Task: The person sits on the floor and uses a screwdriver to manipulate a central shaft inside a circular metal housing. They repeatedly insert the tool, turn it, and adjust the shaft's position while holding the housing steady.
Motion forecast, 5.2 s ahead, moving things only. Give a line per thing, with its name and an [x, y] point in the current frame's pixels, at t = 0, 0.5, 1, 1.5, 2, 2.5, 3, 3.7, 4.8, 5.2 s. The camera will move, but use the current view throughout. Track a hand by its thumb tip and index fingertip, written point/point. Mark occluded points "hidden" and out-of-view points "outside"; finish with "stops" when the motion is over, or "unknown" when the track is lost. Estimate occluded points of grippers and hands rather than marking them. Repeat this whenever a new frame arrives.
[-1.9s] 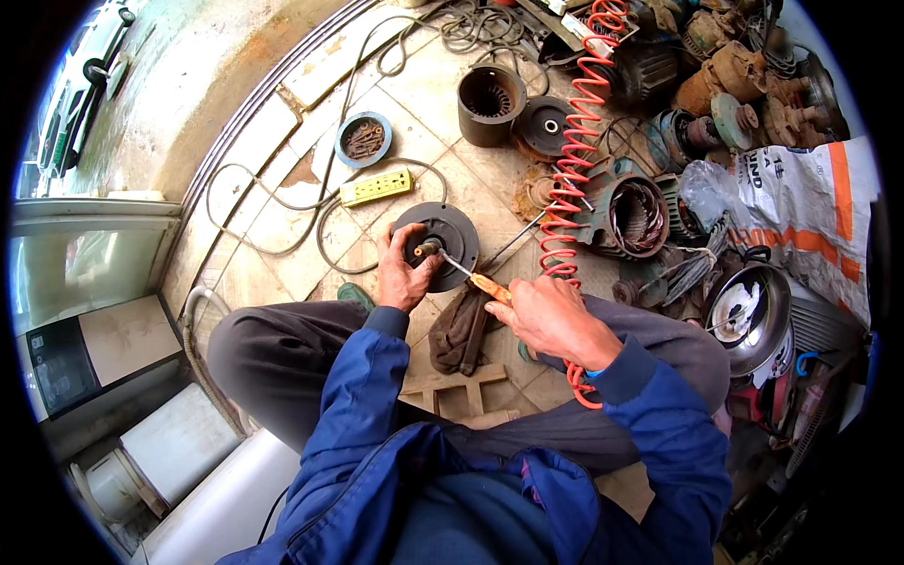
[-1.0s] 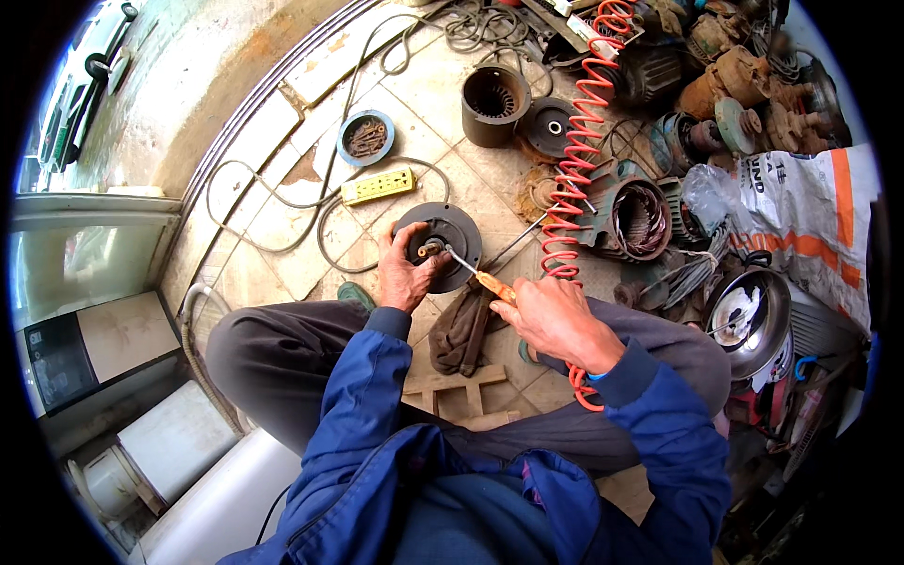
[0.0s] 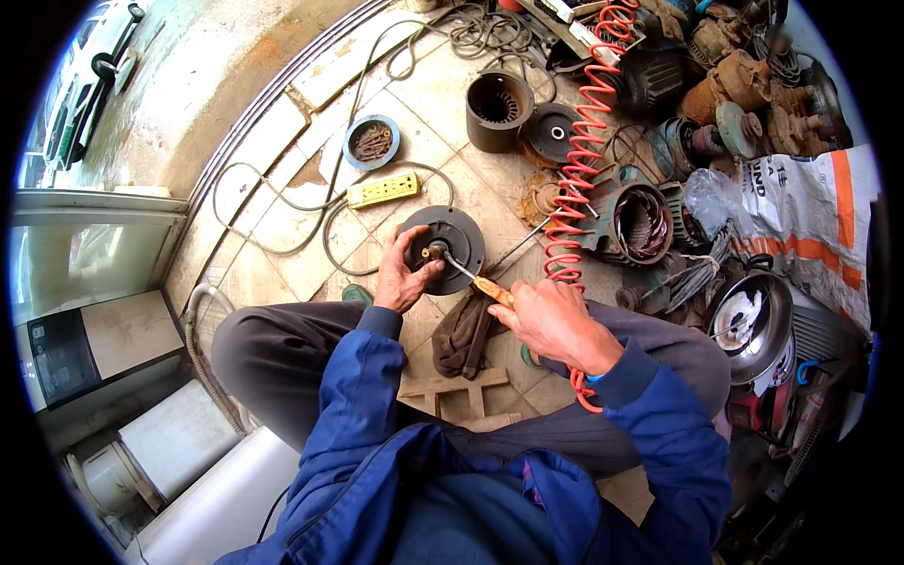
red coiled air hose: [579, 175] [578, 174] [574, 176] [580, 174] [577, 172] [573, 175] [570, 173] [562, 137] stops
left hand: [444, 261]/[426, 228] [441, 260]/[421, 229] [436, 261]/[419, 229] [446, 266]/[426, 232] [444, 260]/[421, 230] [446, 266]/[423, 230] [441, 265]/[423, 229] [426, 248]/[409, 243] [440, 251]/[419, 243] [441, 256]/[418, 247]
right hand: [494, 309]/[524, 309] [495, 309]/[524, 309] [494, 312]/[525, 313] [495, 307]/[525, 310] [497, 305]/[527, 302] [494, 310]/[524, 309] [495, 306]/[524, 305] [477, 240]/[515, 217] [457, 243]/[477, 234] [457, 247]/[475, 237]

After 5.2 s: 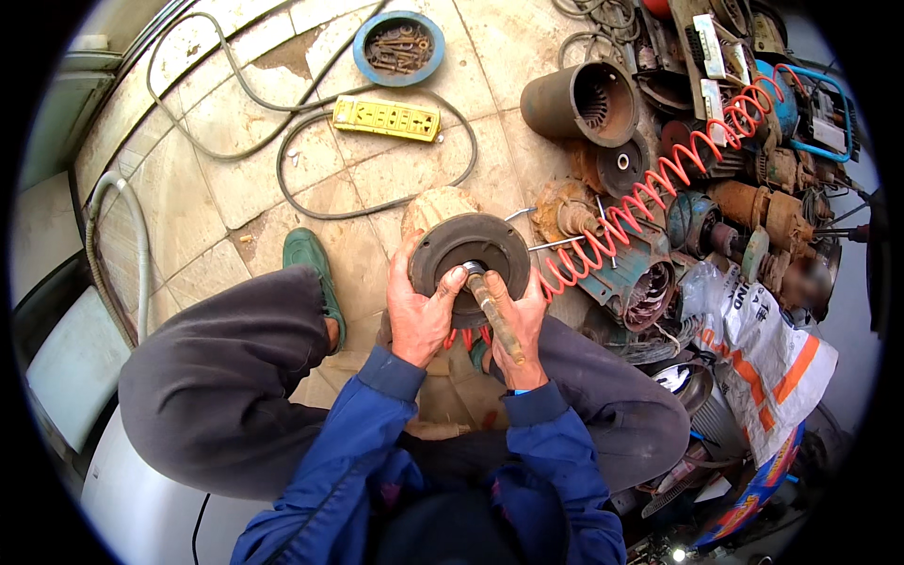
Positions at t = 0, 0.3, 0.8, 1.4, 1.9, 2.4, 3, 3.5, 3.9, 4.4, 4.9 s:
left hand: [464, 270]/[427, 233] [464, 267]/[427, 232] [428, 247]/[428, 232] [436, 249]/[430, 234] [435, 248]/[431, 235] [457, 269]/[417, 236] [465, 271]/[420, 240] [464, 269]/[419, 240] [465, 270]/[421, 239] [461, 268]/[419, 237] [466, 253]/[421, 230]
right hand: [490, 269]/[502, 250] [491, 269]/[504, 248] [467, 294]/[491, 264] [467, 282]/[490, 270] [470, 286]/[485, 264] [511, 278]/[542, 246] [492, 259]/[509, 237] [488, 259]/[507, 235] [492, 257]/[508, 235] [492, 262]/[511, 235] [494, 266]/[506, 248]

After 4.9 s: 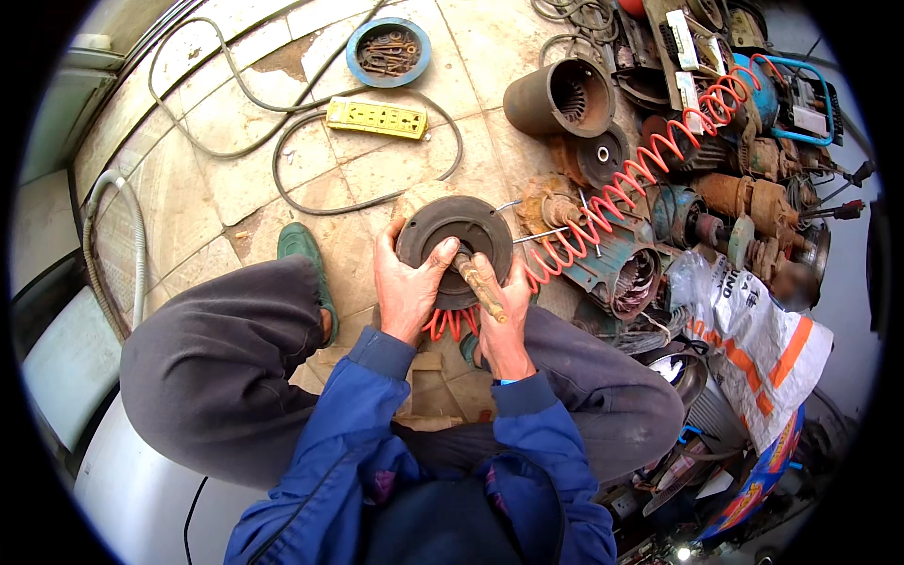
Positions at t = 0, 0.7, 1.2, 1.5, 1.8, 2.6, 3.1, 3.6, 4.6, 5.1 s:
left hand: [449, 239]/[407, 222] [443, 248]/[408, 225] [438, 248]/[401, 224] [409, 232]/[386, 217] [418, 233]/[411, 217] [420, 238]/[412, 221] [417, 238]/[410, 223] [444, 247]/[397, 220] [445, 245]/[411, 221] [445, 245]/[411, 221]
right hand: [476, 251]/[489, 237] [472, 243]/[481, 234] [476, 250]/[498, 235] [467, 279]/[501, 239] [448, 269]/[468, 247] [452, 269]/[465, 251] [448, 272]/[463, 255] [483, 245]/[509, 228] [470, 242]/[485, 221] [469, 241]/[485, 223]

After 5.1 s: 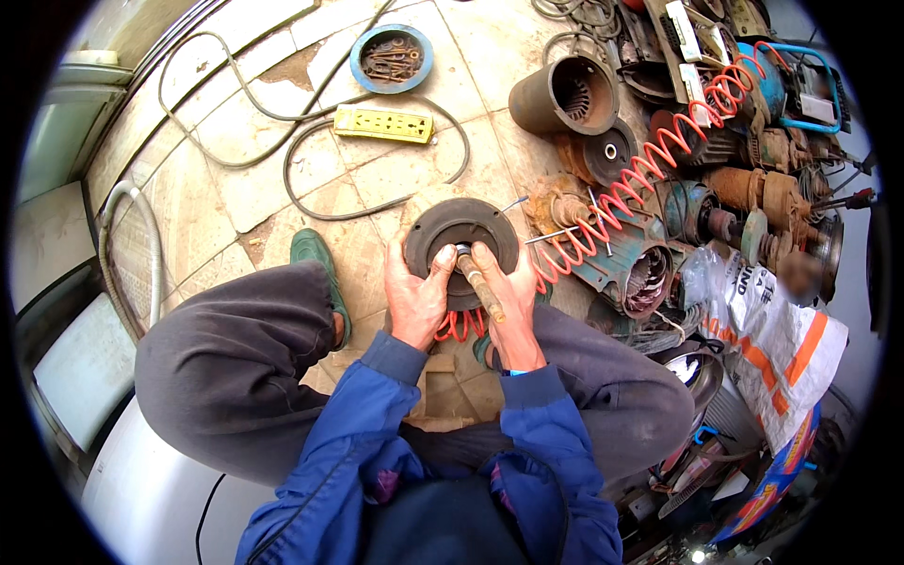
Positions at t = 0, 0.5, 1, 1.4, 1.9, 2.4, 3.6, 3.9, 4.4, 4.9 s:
red coiled air hose: [631, 179] [631, 179] [631, 179] [631, 179] [631, 179] [631, 179] [631, 179] [631, 179] [638, 188] [647, 209]
right hand: [475, 242]/[492, 224] [475, 245]/[489, 229] [477, 243]/[490, 231] [480, 241]/[494, 230] [480, 246]/[494, 233] [481, 245]/[494, 235] [462, 246]/[459, 247] [479, 241]/[464, 235] [484, 269]/[479, 257] [513, 286]/[518, 270]

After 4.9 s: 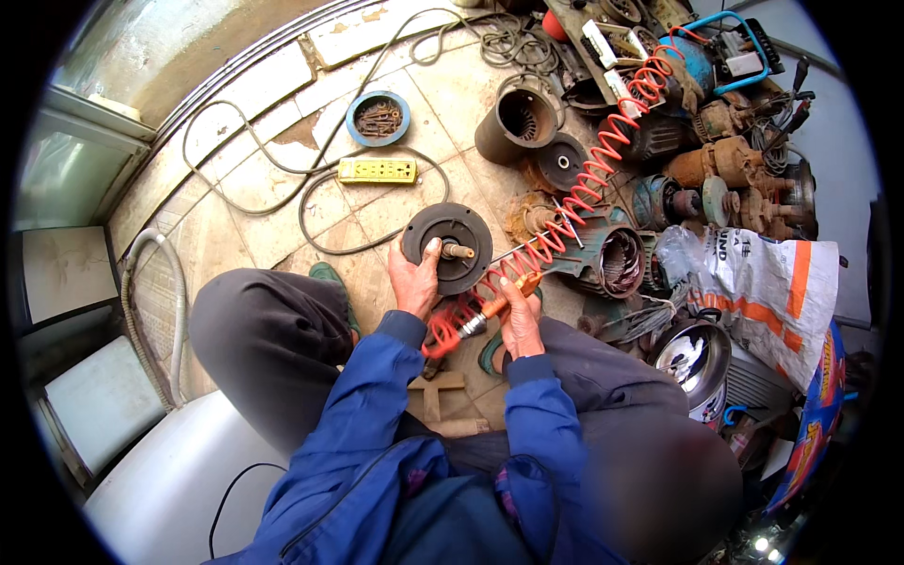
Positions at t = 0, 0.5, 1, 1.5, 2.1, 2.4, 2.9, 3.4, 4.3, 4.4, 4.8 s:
orange air blow gun with metal nozzle: [514, 292] [570, 332] [487, 337] [485, 318] [483, 314] [481, 312] [488, 314] [500, 318] [489, 315] stops
red coiled air hose: [589, 186] [585, 203] [579, 212] [577, 203] [575, 201] [575, 201] [580, 205] [584, 210] stops
right hand: [500, 283]/[503, 272] [554, 334]/[559, 307] [469, 346]/[493, 350] [471, 327]/[489, 335] [468, 322]/[487, 332] [462, 316]/[484, 328] [463, 333]/[483, 336] [506, 344]/[515, 340] [483, 335]/[505, 342] stops

